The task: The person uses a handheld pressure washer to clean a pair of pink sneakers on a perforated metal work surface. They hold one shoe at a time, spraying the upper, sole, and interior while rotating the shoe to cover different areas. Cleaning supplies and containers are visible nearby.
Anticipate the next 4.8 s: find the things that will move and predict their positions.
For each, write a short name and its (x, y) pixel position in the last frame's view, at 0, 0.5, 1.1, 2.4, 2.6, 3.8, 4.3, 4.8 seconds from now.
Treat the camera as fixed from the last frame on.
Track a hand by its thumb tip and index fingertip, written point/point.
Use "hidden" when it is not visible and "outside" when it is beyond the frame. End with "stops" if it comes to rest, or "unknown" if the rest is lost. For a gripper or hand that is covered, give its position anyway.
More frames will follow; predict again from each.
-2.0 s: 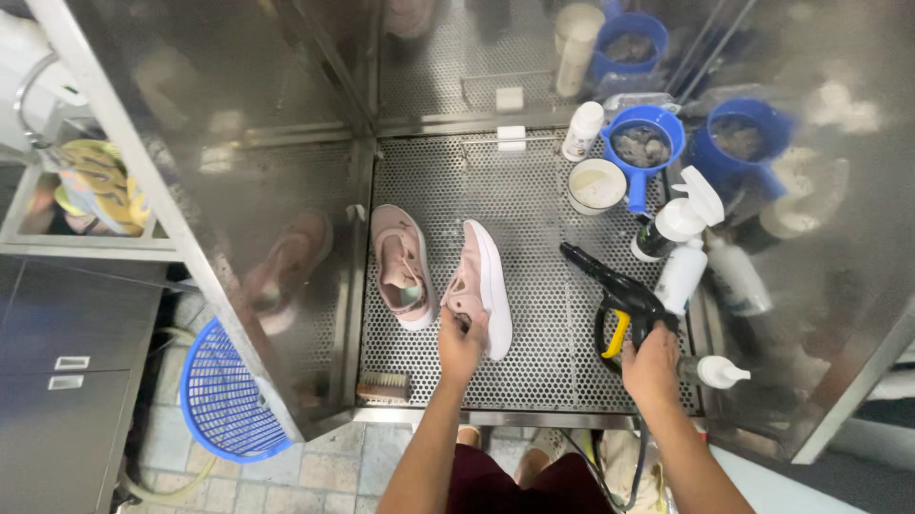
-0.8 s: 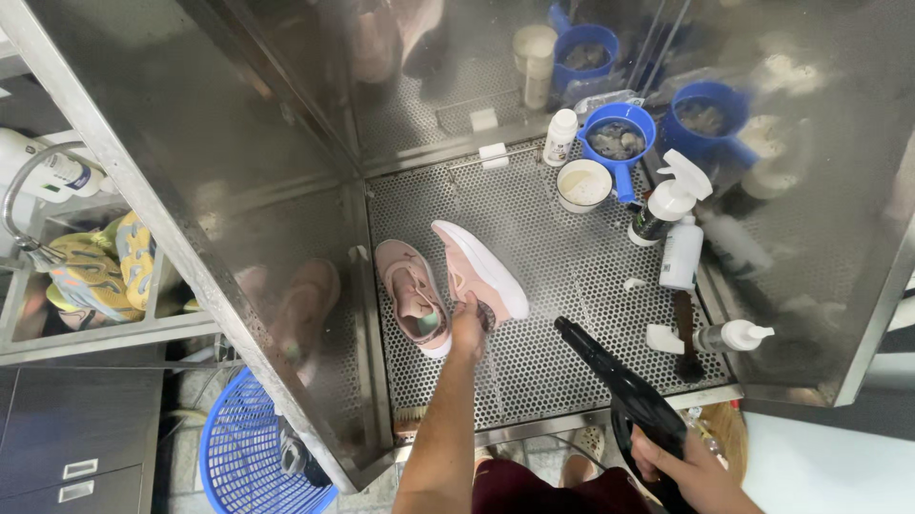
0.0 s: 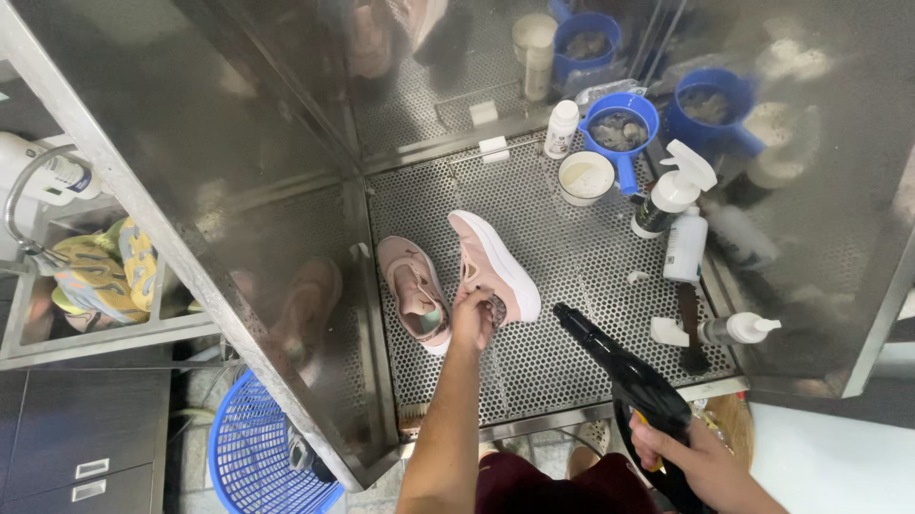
pink sneaker with white sole: (493, 270) (493, 280) (496, 273) (496, 275) (495, 277) (516, 292) (520, 290) (525, 292)
black spray gun with yellow trigger: (643, 388) (647, 389) (639, 388) (606, 388) (607, 389) (670, 406) (677, 403) (672, 382)
left hand: (491, 284)/(485, 261) (506, 323)/(494, 303) (491, 302)/(479, 265) (494, 306)/(490, 279) (493, 306)/(492, 279) (516, 311)/(508, 268) (510, 312)/(510, 267) (520, 318)/(515, 272)
right hand: (641, 428)/(638, 428) (638, 422)/(648, 443) (631, 420)/(644, 447) (592, 421)/(614, 444) (592, 422)/(613, 444) (662, 441)/(667, 450) (674, 438)/(684, 455) (664, 416)/(680, 439)

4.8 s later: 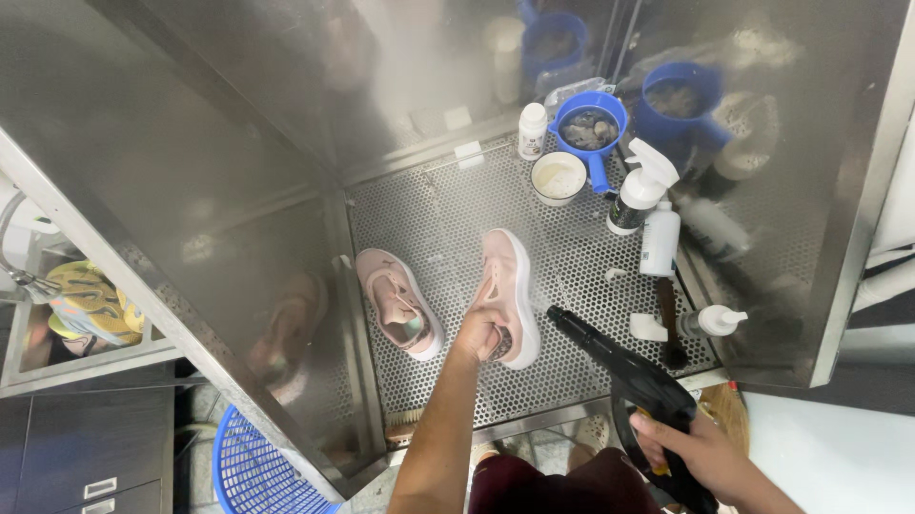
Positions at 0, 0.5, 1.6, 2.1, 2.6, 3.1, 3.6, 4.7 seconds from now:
pink sneaker with white sole: (506, 297) (505, 296) (513, 325) (490, 316) (491, 319) (499, 317) (503, 321) (504, 331)
black spray gun with yellow trigger: (645, 384) (648, 380) (669, 407) (665, 402) (657, 399) (650, 396) (660, 386) (667, 399)
left hand: (502, 323)/(496, 278) (501, 322)/(499, 272) (543, 331)/(534, 318) (502, 320)/(502, 286) (499, 322)/(500, 288) (508, 324)/(505, 293) (513, 329)/(516, 306) (515, 334)/(521, 310)
right hand: (637, 418)/(654, 441) (637, 411)/(657, 437) (668, 452)/(662, 448) (658, 438)/(676, 458) (648, 427)/(670, 455) (643, 428)/(660, 448) (649, 416)/(669, 443) (656, 432)/(653, 439)

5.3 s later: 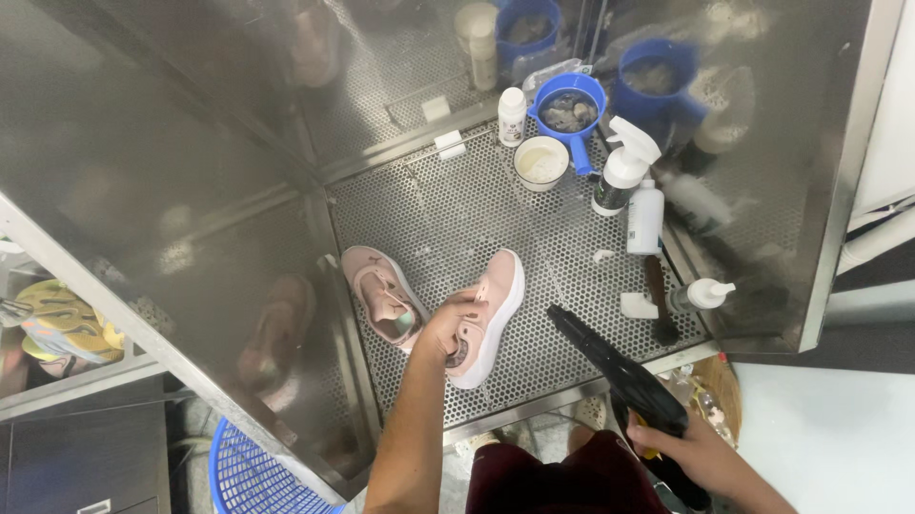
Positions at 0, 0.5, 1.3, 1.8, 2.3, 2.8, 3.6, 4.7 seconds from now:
pink sneaker with white sole: (485, 318) (509, 315) (508, 318) (510, 316) (510, 314) (508, 319) (509, 290) (507, 292)
black spray gun with yellow trigger: (638, 388) (649, 369) (639, 353) (642, 349) (649, 369) (653, 378) (674, 381) (643, 374)
left hand: (485, 305)/(488, 290) (534, 315)/(527, 292) (541, 307)/(538, 288) (543, 306)/(542, 292) (540, 316)/(535, 307) (478, 339)/(480, 315) (481, 313)/(491, 271) (474, 313)/(493, 275)
right hand: (631, 429)/(634, 427) (639, 400)/(642, 410) (625, 378)/(637, 390) (629, 374)/(643, 393) (634, 396)/(638, 400) (641, 406)/(647, 413) (669, 416)/(687, 422) (640, 413)/(656, 412)

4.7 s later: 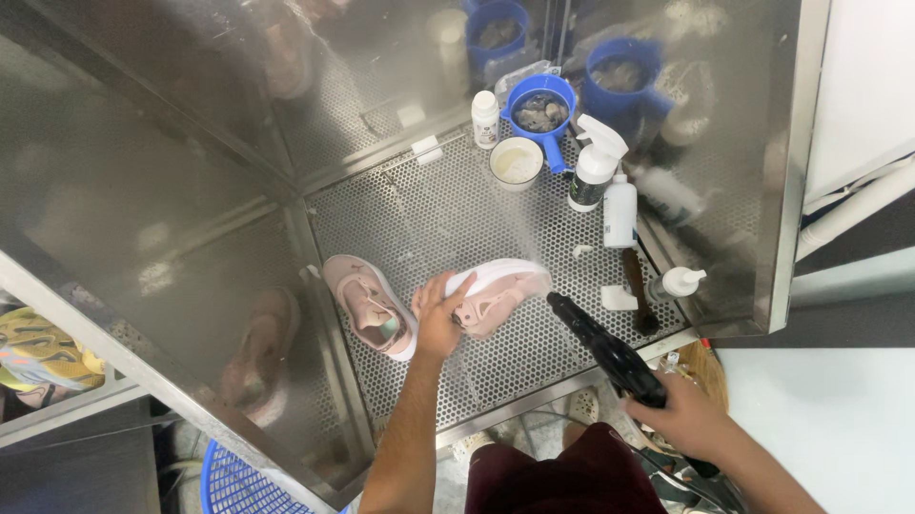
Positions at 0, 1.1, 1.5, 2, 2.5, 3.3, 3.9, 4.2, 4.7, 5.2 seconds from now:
pink sneaker with white sole: (489, 294) (482, 294) (483, 285) (480, 261) (488, 259) (497, 265) (494, 266) (491, 267) (486, 282) (484, 289)
black spray gun with yellow trigger: (625, 367) (657, 382) (646, 372) (662, 387) (676, 389) (671, 380) (656, 385) (659, 383) (668, 384) (639, 393)
left hand: (457, 316)/(474, 278) (467, 332)/(456, 344) (486, 294)/(495, 286) (498, 261)/(480, 254) (512, 276)/(514, 267) (517, 283)/(523, 283) (508, 291)/(516, 285) (507, 292)/(511, 293) (514, 303)/(513, 299) (466, 292)/(489, 282)
right hand: (624, 405)/(640, 404) (649, 421)/(653, 416) (638, 410)/(646, 406) (656, 430)/(663, 427) (665, 427)/(671, 425) (654, 412)/(667, 424) (647, 421)/(655, 431) (646, 415)/(664, 435) (650, 424)/(663, 427) (629, 434)/(653, 443)

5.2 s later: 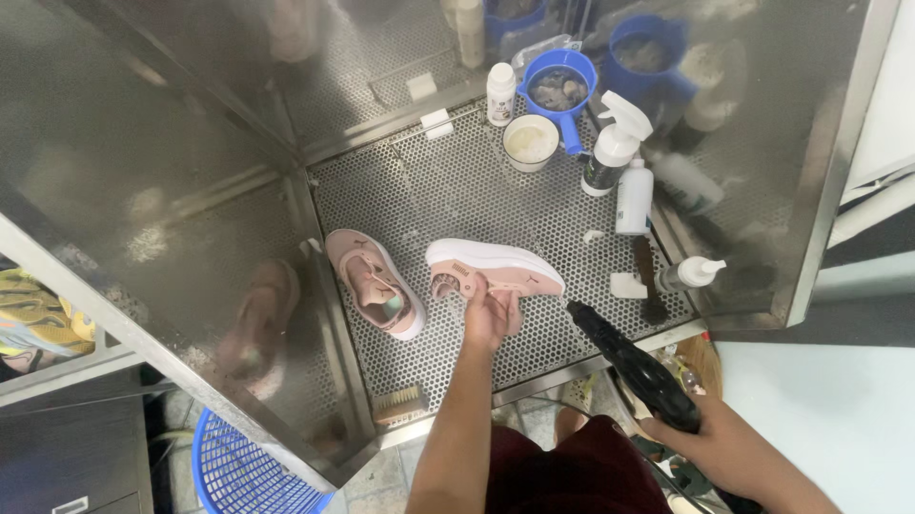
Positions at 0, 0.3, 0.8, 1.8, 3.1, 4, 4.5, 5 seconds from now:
pink sneaker with white sole: (493, 271) (493, 273) (493, 276) (491, 277) (470, 252) (476, 250) (479, 251) (489, 254)
black spray gun with yellow trigger: (652, 381) (644, 376) (613, 370) (591, 372) (618, 373) (604, 374) (637, 362) (642, 374)
left hand: (475, 274)/(498, 265) (466, 276)/(497, 267) (455, 281)/(500, 271) (447, 283)/(498, 276) (448, 268)/(462, 251) (454, 267)/(477, 254) (497, 283)/(510, 284) (469, 274)/(446, 257)
right hand: (640, 422)/(664, 431) (636, 417)/(661, 429) (606, 410)/(626, 410) (584, 410)/(601, 405) (612, 417)/(624, 420) (597, 415)/(621, 427) (624, 400)/(632, 395) (627, 412)/(639, 412)

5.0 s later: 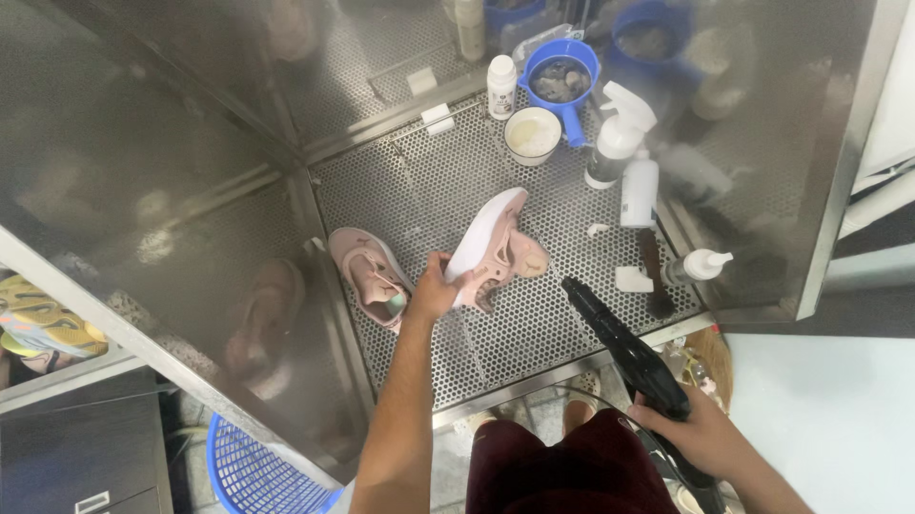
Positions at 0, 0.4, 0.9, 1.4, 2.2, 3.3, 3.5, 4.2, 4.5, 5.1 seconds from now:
pink sneaker with white sole: (489, 250) (496, 236) (501, 234) (497, 239) (477, 287) (458, 270) (465, 247) (481, 256) (487, 252) (500, 253)
pink sneaker with white sole: (373, 278) (373, 278) (373, 278) (373, 278) (373, 278) (368, 277) (388, 283) (395, 285) stops
black spray gun with yellow trigger: (645, 370) (637, 380) (629, 373) (635, 363) (634, 361) (633, 338) (622, 334) (659, 351) (656, 359) (642, 391)
left hand: (469, 271)/(446, 254) (492, 264)/(463, 242) (497, 263)/(471, 242) (491, 268)/(470, 249) (472, 310)/(459, 314) (388, 265)/(385, 259) (409, 290)/(419, 280) (478, 282)/(497, 253) (475, 249)/(482, 250) (502, 230)/(507, 231)
right hand: (630, 409)/(642, 408) (625, 417)/(641, 421) (616, 412)/(630, 415) (623, 404)/(630, 403) (620, 406)/(629, 399) (623, 378)/(627, 376) (613, 374)/(614, 368) (655, 389)/(660, 384) (645, 394)/(649, 391) (625, 428)/(641, 433)

